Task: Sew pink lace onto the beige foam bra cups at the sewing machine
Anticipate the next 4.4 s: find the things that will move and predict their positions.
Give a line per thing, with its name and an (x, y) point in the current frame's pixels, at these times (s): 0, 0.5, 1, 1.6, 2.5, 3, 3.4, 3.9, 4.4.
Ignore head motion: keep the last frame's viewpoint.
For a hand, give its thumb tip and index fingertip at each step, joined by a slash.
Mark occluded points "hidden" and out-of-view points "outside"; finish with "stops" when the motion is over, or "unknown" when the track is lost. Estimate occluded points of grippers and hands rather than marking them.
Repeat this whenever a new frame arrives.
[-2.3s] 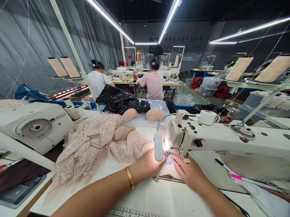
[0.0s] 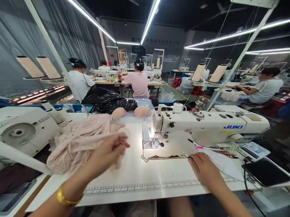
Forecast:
dark metal thread snips: hidden (182, 179) (166, 174) (172, 163) (179, 150) stops
sheer pink lace piece: (109, 145) (136, 176) (138, 177) (144, 153) (140, 171) (144, 170) (144, 170) (144, 175) (133, 173)
left hand: (125, 148)/(127, 138) (146, 174)/(147, 153) (151, 176)/(152, 153) (110, 143)/(111, 135) (141, 167)/(138, 169) (118, 132)/(118, 131) (111, 124)/(111, 127) (136, 155)/(137, 158) (137, 159)/(135, 155)
right hand: (191, 159)/(190, 158) (179, 173)/(174, 162) (166, 174)/(164, 170) (181, 166)/(178, 157) (148, 156)/(150, 163) (152, 149)/(150, 151) (153, 145)/(150, 149) (154, 147)/(151, 147) (153, 156)/(146, 155)

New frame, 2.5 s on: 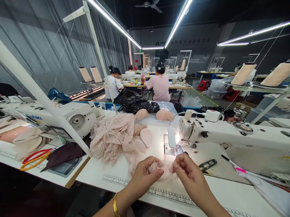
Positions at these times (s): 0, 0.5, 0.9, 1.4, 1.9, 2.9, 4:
sheer pink lace piece: (165, 174) (166, 174) (167, 174) (167, 179) (159, 173) (174, 159) (175, 158)
beige foam bra cup: hidden hidden hidden (161, 166) (160, 162) (175, 158) (174, 157)
left hand: (165, 170)/(161, 171) (141, 131)/(141, 129) (135, 122)/(136, 124) (159, 156)/(160, 160) (160, 160)/(159, 156) (167, 161)/(166, 163) unknown
right hand: (173, 161)/(175, 169) (175, 154)/(173, 156) (177, 150)/(172, 154) (179, 152)/(174, 152) (180, 162)/(173, 159) (184, 163)/(176, 166) (184, 158)/(177, 158)

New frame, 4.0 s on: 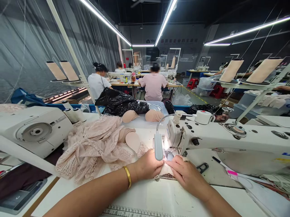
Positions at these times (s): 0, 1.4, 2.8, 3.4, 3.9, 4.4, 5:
sheer pink lace piece: (165, 168) (166, 169) (172, 170) (170, 170) (168, 170) (170, 169) (179, 170)
beige foam bra cup: (164, 166) hidden hidden hidden hidden (170, 168) (177, 169)
right hand: (175, 167)/(167, 167) (172, 164)/(165, 161) (174, 161)/(169, 161) (182, 180)/(174, 179) (175, 171)/(177, 180) (177, 164)/(186, 171) (212, 171)/(205, 171)

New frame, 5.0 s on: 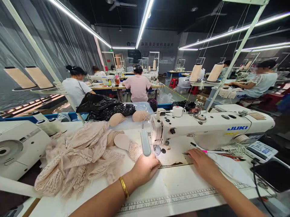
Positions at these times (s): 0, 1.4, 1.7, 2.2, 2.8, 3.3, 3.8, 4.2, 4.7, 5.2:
sheer pink lace piece: (165, 160) (158, 163) stops
beige foam bra cup: (164, 159) (157, 161) stops
left hand: (157, 162)/(159, 167) (152, 150)/(152, 154) stops
right hand: (191, 155)/(186, 156) (157, 146)/(158, 148) (156, 148)/(157, 148) (156, 150)/(157, 149) (157, 149)/(158, 149) (156, 150)/(158, 148) (156, 149)/(158, 148) (156, 150)/(158, 148) (156, 150)/(157, 149) (155, 150)/(157, 151)

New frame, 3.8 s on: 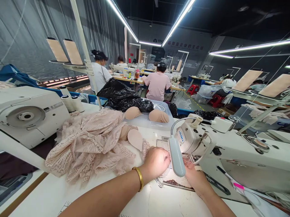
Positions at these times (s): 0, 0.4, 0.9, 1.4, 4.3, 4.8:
dark metal thread snips: (217, 185) (217, 185) (217, 185) (217, 185) (217, 185) (207, 179)
sheer pink lace piece: (172, 177) (172, 177) (172, 178) (171, 176) (167, 175) (160, 177)
beige foam bra cup: (171, 175) (171, 175) (171, 175) (170, 173) (163, 172) (156, 172)
left hand: (167, 159)/(166, 164) (167, 159)/(165, 165) (166, 160)/(165, 165) (166, 159)/(166, 165) (165, 159)/(164, 160) (160, 171)/(160, 176)
right hand: (173, 159)/(173, 157) (173, 160)/(173, 158) (173, 160)/(172, 158) (171, 159)/(173, 161) (182, 172)/(174, 170) (210, 181)/(207, 186)

